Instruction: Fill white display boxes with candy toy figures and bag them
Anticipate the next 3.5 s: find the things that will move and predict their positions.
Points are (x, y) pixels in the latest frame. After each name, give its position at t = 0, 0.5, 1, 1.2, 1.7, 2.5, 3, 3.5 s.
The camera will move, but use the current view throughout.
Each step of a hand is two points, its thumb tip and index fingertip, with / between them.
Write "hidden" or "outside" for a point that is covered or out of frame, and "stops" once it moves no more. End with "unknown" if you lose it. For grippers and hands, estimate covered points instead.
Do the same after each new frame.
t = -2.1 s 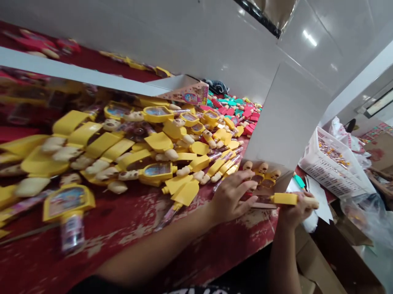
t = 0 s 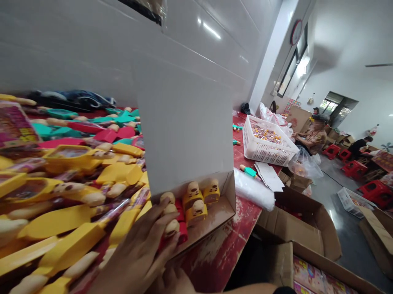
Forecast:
white display box: (187, 176) (190, 174) (190, 171) (189, 170) (190, 170) (208, 171) (204, 165) (201, 170)
yellow candy toy figure: hidden (224, 253) (216, 218) (213, 223) (211, 230) (222, 217) (212, 208) (208, 209)
left hand: (170, 238)/(179, 216) (168, 237)/(178, 215) (181, 227)/(178, 210) (180, 226)/(177, 210) (181, 224)/(174, 214) (176, 227)/(175, 215) (176, 228)/(173, 216) (92, 239)/(84, 224)

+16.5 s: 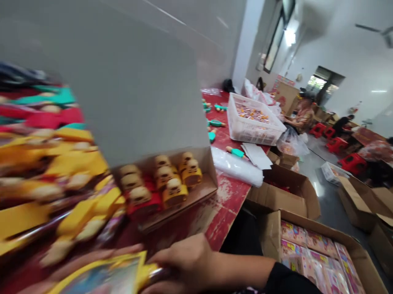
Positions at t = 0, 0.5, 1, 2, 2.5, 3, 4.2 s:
white display box: (154, 147) (154, 147) (154, 147) (168, 140) (151, 147) hidden (93, 164)
yellow candy toy figure: (107, 276) (151, 245) (195, 244) (208, 175) (195, 184) (180, 195) hidden
green candy toy figure: (238, 153) (238, 153) (238, 153) (238, 153) (238, 153) hidden (184, 190)
right hand: outside/(146, 282) (153, 268)/outside (184, 233)/(185, 223) (202, 171)/(204, 170) unknown

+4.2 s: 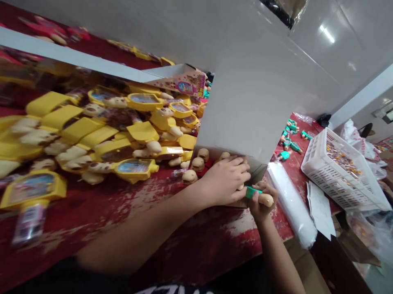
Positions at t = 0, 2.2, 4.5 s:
green candy toy figure: (254, 194) (259, 174) (251, 172)
green candy toy figure: (284, 155) (284, 155) (297, 179)
left hand: (246, 187)/(243, 183) (245, 187)/(263, 165) (238, 235)/(239, 232)
right hand: (255, 190)/(261, 192) (268, 160)/(259, 161) (309, 179)/(306, 182)

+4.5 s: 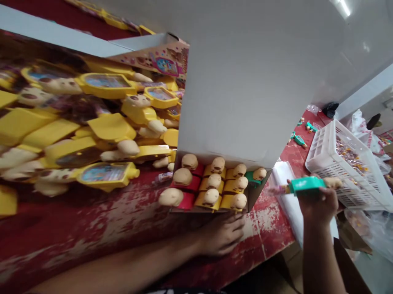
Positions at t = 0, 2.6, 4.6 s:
white display box: (224, 147) (224, 147) (257, 217)
green candy toy figure: (306, 185) (242, 190) hidden
green candy toy figure: hidden (320, 179) (270, 260)
right hand: (324, 191)/(319, 193) (335, 178)/(331, 180) (293, 238)/(307, 202)

